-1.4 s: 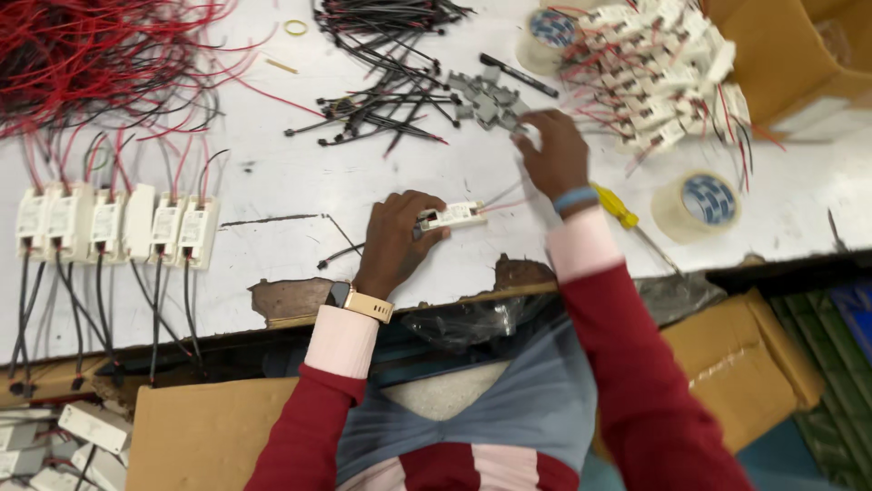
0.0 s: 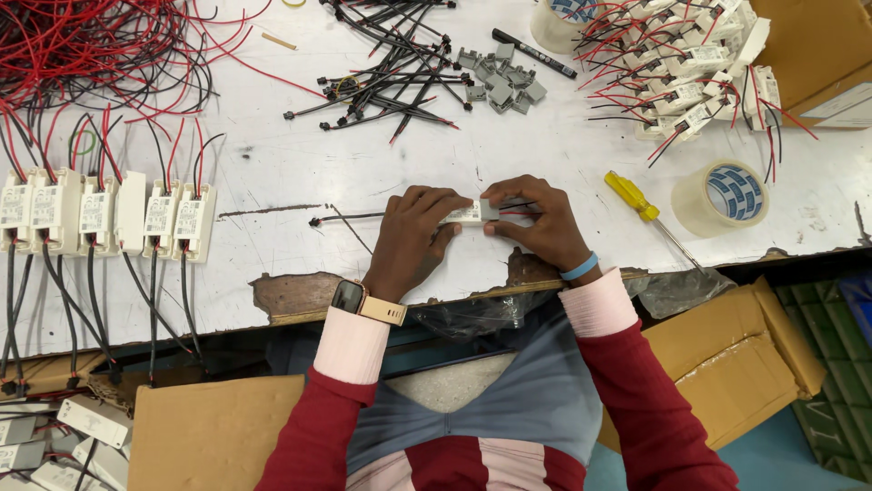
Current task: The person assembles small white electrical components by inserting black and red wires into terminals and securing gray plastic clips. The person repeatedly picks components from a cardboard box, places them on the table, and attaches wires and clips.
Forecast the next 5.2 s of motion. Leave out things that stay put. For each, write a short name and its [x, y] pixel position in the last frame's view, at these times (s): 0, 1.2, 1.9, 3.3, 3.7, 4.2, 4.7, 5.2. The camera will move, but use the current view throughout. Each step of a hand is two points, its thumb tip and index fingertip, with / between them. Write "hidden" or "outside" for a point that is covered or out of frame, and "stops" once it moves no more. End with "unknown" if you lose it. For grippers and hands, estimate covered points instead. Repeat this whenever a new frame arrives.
white wired driver module: [463, 213] [465, 206] [466, 215] [471, 215] [467, 214] [470, 209] [458, 199] [455, 197]
gray plastic clip: [489, 210] hidden [495, 215] [498, 215] [496, 211] [499, 208] [437, 220] hidden
left hand: [458, 232]/[467, 205] [464, 234]/[460, 200] [463, 232]/[464, 202] [469, 237]/[465, 204] [469, 239]/[464, 204] [468, 228]/[456, 203] [467, 219]/[449, 180] [447, 214]/[455, 179]
right hand: [485, 233]/[493, 203] [439, 122]/[438, 110] [489, 237]/[485, 207] [524, 73]/[534, 73] [453, 110]/[457, 102] [486, 217]/[490, 197] [511, 161]/[500, 159] [558, 89]/[568, 78]

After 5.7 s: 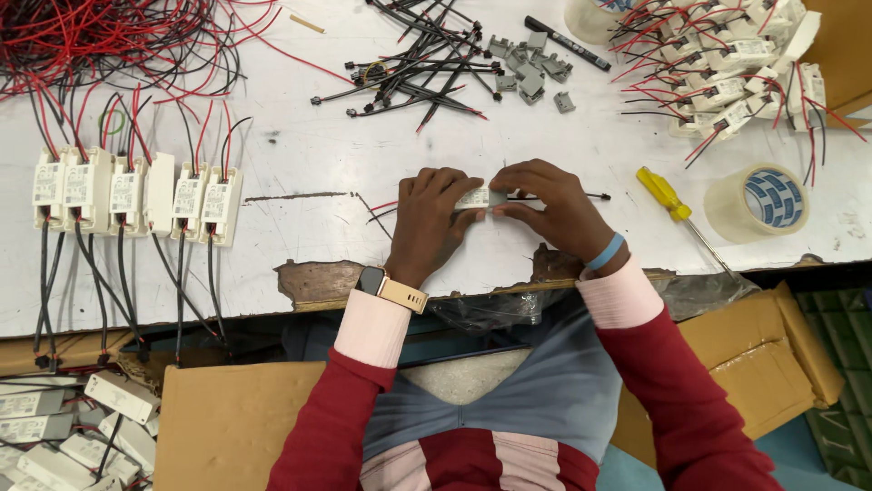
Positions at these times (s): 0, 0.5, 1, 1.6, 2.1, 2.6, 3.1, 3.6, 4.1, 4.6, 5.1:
white wired driver module: [470, 198] [471, 199] [477, 202] [505, 203] [503, 205] [475, 194] [475, 200] [472, 201] [479, 204] [393, 232] outside
gray plastic clip: hidden hidden hidden [478, 208] [464, 204] [450, 201] [451, 206] [449, 207] hidden hidden hidden
gray plastic clip: [497, 198] [499, 198] [506, 198] [537, 201] [534, 203] [502, 192] [502, 198] [499, 198] [463, 208] [418, 220] hidden
left hand: [484, 218]/[479, 183] [483, 220]/[479, 186] [488, 221]/[484, 188] [510, 222]/[503, 193] [507, 226]/[502, 187] [484, 216]/[475, 181] [485, 222]/[475, 187] [480, 225]/[473, 190] [481, 226]/[474, 190] [400, 249]/[375, 214] outside
right hand: [496, 211]/[493, 183] [502, 216]/[499, 186] [512, 220]/[504, 184] [536, 222]/[532, 188] [532, 216]/[525, 176] [514, 54]/[528, 32] [511, 68]/[514, 50] [474, 101]/[472, 91] [494, 216]/[501, 193] [509, 204]/[546, 173] [513, 209]/[518, 199]

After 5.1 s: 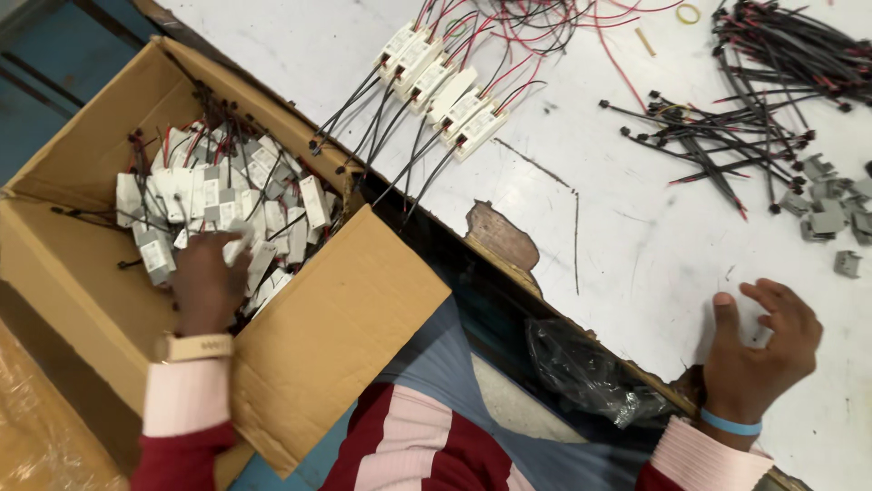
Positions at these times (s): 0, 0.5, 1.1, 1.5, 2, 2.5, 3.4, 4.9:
white wired driver module: [478, 130] [531, 162] [661, 281] [666, 280] [668, 285] [665, 285] [652, 287] [648, 287]
gray plastic clip: [847, 263] [847, 263] [801, 241] [780, 288] [769, 275] [677, 305] hidden hidden
left hand: [253, 237]/[241, 225] [531, 197]/[539, 172] [646, 292]/[671, 286] [660, 294]/[691, 274] [666, 295]/[697, 274] [669, 299]/[699, 276] [666, 300]/[683, 269] [685, 308]/[680, 262]
right hand: [723, 305]/[740, 300] [733, 302]/[747, 303] [834, 255]/[854, 245] [813, 296]/[833, 293] [773, 284]/[790, 265] [696, 320]/[715, 302] [733, 193]/[734, 171] [722, 303]/[724, 297]

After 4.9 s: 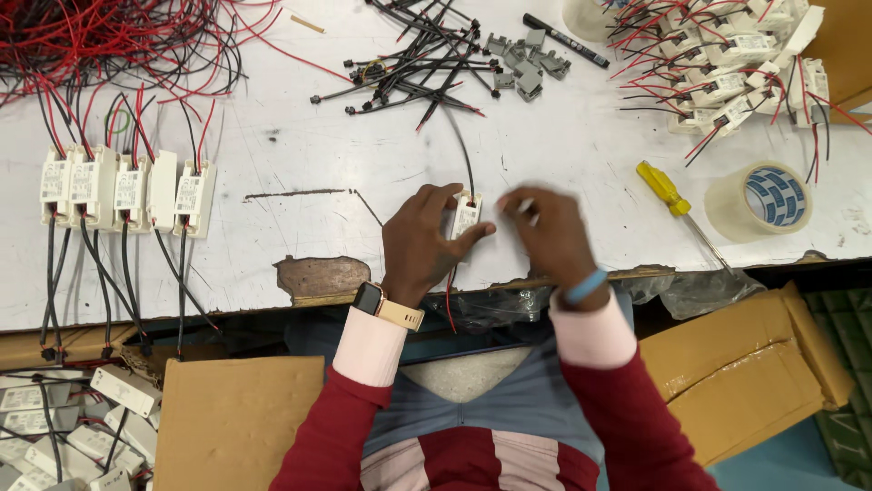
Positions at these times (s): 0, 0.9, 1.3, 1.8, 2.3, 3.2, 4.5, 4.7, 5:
white wired driver module: [465, 221] [477, 204] [478, 217] stops
gray plastic clip: hidden [594, 130] [586, 179] [591, 180] [496, 218] [503, 221] stops
left hand: [488, 227]/[460, 195] [460, 217]/[487, 200] [478, 232]/[486, 198] [485, 241]/[487, 207] [490, 243]/[486, 201] [492, 245]/[487, 204] [496, 246]/[478, 213] stops
right hand: [509, 200]/[507, 194] [582, 137]/[594, 125] [585, 189]/[582, 168] [598, 194]/[590, 176] [512, 234]/[513, 220] [506, 240]/[515, 229] [506, 240]/[503, 216] [504, 242]/[497, 210] [556, 79]/[567, 54]

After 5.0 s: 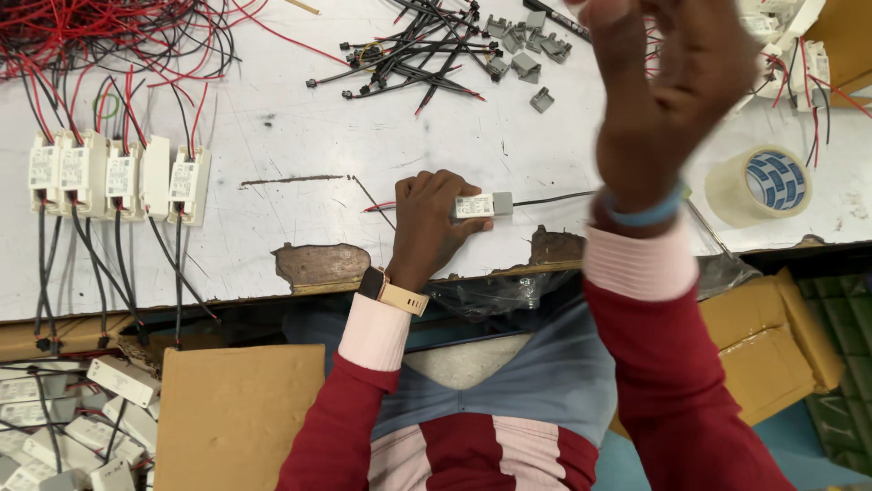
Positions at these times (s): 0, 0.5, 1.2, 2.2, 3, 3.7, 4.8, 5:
white wired driver module: [474, 206] [475, 208] [477, 203] outside hidden hidden hidden hidden
white wired driver module: [188, 184] [188, 184] [188, 184] [188, 184] [348, 207] [482, 193] [480, 201] [481, 201]
gray plastic clip: [503, 203] [503, 206] [501, 196] outside hidden hidden hidden hidden
gray plastic clip: [542, 100] [542, 100] [542, 100] [542, 100] [542, 100] hidden [510, 198] [510, 198]
left hand: [492, 229]/[473, 199] [493, 230]/[474, 201] [486, 220]/[476, 190] outside [337, 237]/[334, 214] [484, 213]/[481, 179] [490, 221]/[486, 186] [490, 222]/[486, 186]
right hand: [562, 51]/[575, 23] [544, 36]/[532, 35] [499, 195]/[498, 173] [486, 231]/[490, 202] [499, 205]/[504, 191] [583, 115]/[573, 107] [507, 216]/[516, 205] [509, 214]/[518, 201]

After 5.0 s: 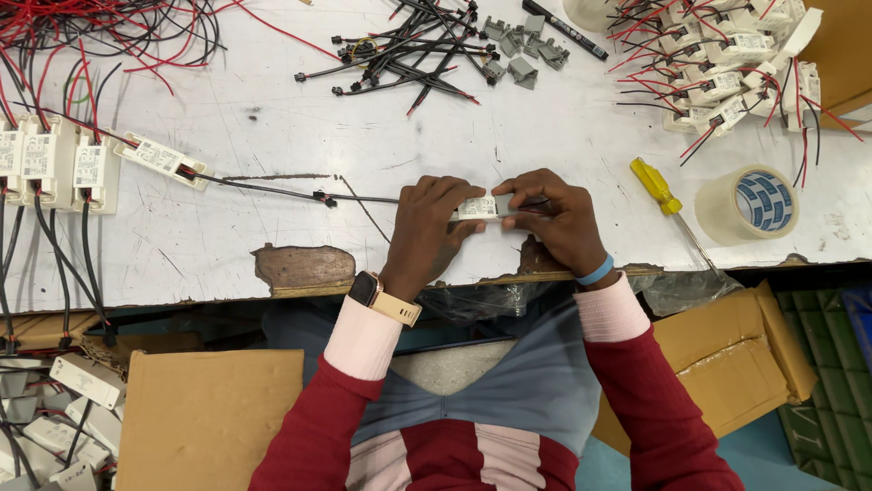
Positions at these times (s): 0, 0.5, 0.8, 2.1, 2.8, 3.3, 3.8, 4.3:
gray plastic clip: [505, 206] [505, 206] [505, 207] hidden [513, 212] [525, 200] [516, 212] [517, 210]
right hand: [504, 223]/[514, 210] [503, 230]/[514, 214] [512, 221]/[528, 175] [433, 142]/[432, 112] [487, 185]/[485, 154] [519, 226]/[514, 187] [513, 237]/[501, 198] [559, 60]/[602, 26]

